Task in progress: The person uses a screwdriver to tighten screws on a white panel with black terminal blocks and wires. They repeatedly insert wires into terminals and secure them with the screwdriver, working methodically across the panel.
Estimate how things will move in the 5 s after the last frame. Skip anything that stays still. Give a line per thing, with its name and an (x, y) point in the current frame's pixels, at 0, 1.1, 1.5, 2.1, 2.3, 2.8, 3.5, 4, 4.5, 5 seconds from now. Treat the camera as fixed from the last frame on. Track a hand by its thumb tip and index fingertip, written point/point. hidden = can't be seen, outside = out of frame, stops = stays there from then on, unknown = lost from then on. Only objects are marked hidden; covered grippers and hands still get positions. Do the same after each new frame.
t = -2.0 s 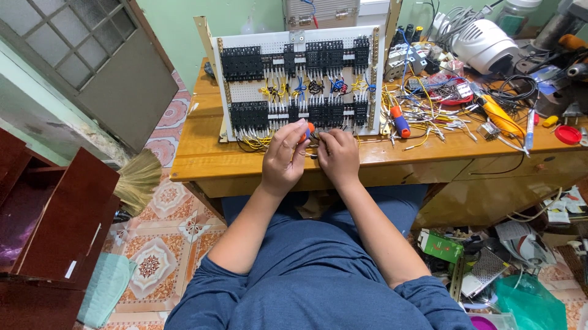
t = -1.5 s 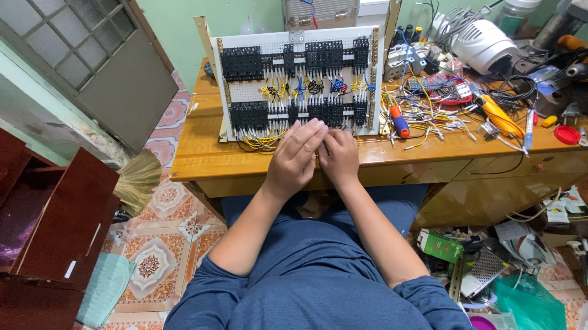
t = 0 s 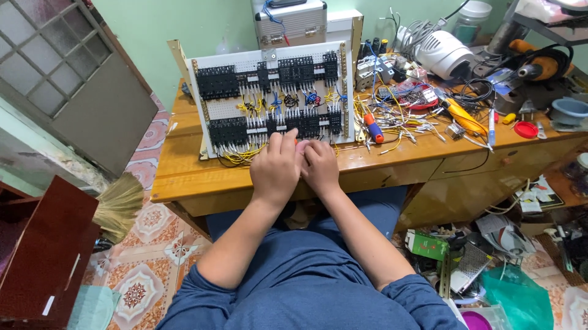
left hand: (306, 145)/(295, 131) (294, 146)/(270, 113) (291, 147)/(273, 116) (291, 144)/(282, 114) (301, 146)/(290, 121) (294, 157)/(289, 125) (295, 152)/(287, 125) (296, 144)/(281, 124) stops
right hand: (300, 154)/(302, 151) (380, 143)/(380, 138) (372, 143)/(374, 139) (357, 126)/(357, 125) (323, 132)/(322, 132) (370, 86)/(369, 84) (348, 115)/(350, 114) (298, 147)/(301, 147) stops

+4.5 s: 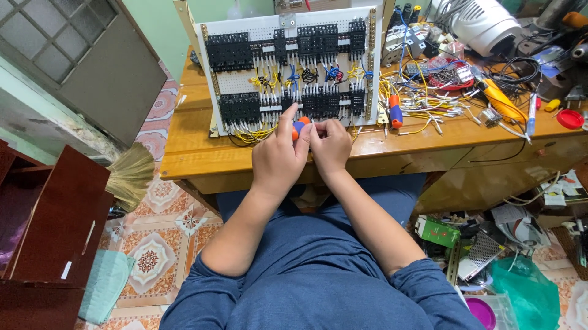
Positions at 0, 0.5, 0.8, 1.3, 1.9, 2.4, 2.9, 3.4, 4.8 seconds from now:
orange and blue screwdriver: (300, 127) (299, 128) (300, 128) (307, 125) (312, 121) (306, 125) (307, 126) (309, 128) (297, 128)
left hand: (309, 127)/(295, 106) (309, 129)/(296, 108) (309, 130)/(297, 109) (318, 127)/(305, 96) (318, 127)/(311, 98) (313, 130)/(305, 105) (315, 132)/(308, 106) (314, 137)/(309, 104) (300, 135)/(295, 120)

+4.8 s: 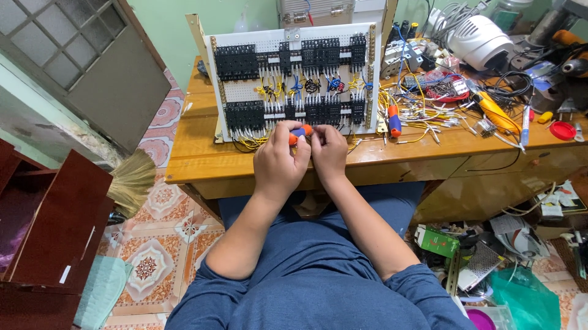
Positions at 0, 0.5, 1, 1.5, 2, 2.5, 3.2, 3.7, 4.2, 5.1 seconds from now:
orange and blue screwdriver: (300, 133) (301, 133) (303, 133) (307, 137) (313, 135) (317, 132) (316, 132) (316, 132) (319, 133) (308, 132)
left hand: (302, 140)/(298, 126) (304, 139)/(301, 126) (309, 142)/(305, 127) (313, 144)/(310, 128) (322, 137)/(320, 118) (325, 150)/(329, 141) (321, 148)/(326, 135) (316, 150)/(323, 140) (317, 146)/(320, 135) (314, 143)/(317, 135)
right hand: (314, 132)/(314, 130) (314, 132)/(319, 123) (313, 131)/(320, 117) stops

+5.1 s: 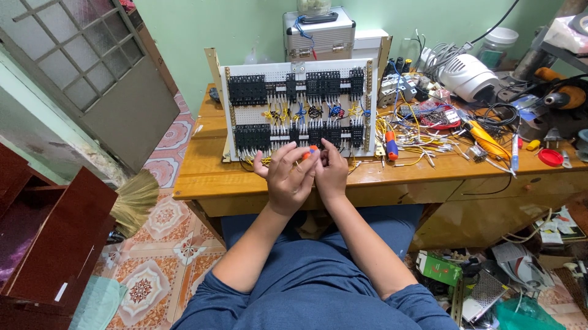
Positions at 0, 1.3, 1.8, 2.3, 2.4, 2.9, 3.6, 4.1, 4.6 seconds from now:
orange and blue screwdriver: (310, 152) (316, 152) (310, 150) (316, 155) (313, 155) (313, 154) (280, 154) (329, 143) hidden
left hand: (314, 163)/(318, 155) (318, 163)/(324, 140) (305, 159)/(283, 106) (335, 157)/(325, 108) (333, 147)/(334, 129) (339, 146)/(329, 146) (302, 141)/(297, 145) (334, 146)/(327, 140) (356, 150)/(356, 145)
right hand: (317, 153)/(322, 140) (320, 140)/(327, 129) (321, 149)/(317, 117) (324, 150)/(321, 122) (321, 148)/(319, 122) (354, 169)/(362, 161) (390, 144)/(396, 143) (365, 149)/(369, 139) (356, 153)/(359, 151)

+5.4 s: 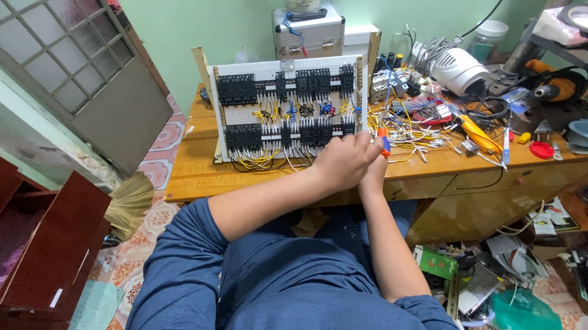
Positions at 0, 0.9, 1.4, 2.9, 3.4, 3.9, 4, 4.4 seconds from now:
orange and blue screwdriver: hidden hidden (334, 159) (305, 175) (289, 188) (292, 178) stops
yellow wire with white ferrules: (329, 171) (329, 171) (329, 171) (329, 171) (329, 171) (307, 172) stops
left hand: (364, 156)/(378, 138) (370, 156)/(373, 138) (341, 166)/(337, 153) (300, 174)/(303, 170) (286, 165)/(293, 179) (312, 175)/(310, 172) (311, 175)/(310, 173) (305, 173)/(303, 172)
right hand: (352, 151)/(352, 147) (351, 155)/(355, 153) (352, 152)/(355, 152) (353, 154)/(355, 147) (353, 161)/(351, 155) (317, 174)/(315, 173) stops

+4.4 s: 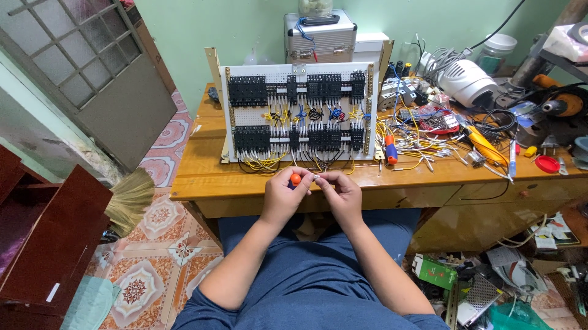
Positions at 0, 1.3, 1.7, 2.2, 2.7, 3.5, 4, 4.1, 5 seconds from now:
orange and blue screwdriver: (294, 182) (300, 183) (295, 184) (295, 184) (298, 179) (306, 181) (303, 180) (300, 178) (305, 179)
left hand: (311, 176)/(309, 175) (319, 180)/(312, 176) (312, 177)/(308, 178) (312, 177)/(307, 179) (316, 172)/(316, 167) (318, 177)/(315, 177) (315, 175)/(312, 177) (314, 172)/(313, 173) (323, 174)/(320, 173)
right hand: (320, 179)/(320, 174) (318, 180)/(316, 180) (316, 179)/(312, 176) (317, 179)/(312, 178) (331, 170)/(324, 170) (322, 178)/(319, 170) (325, 175)/(322, 171) (324, 175)/(321, 174) (321, 178)/(317, 181)

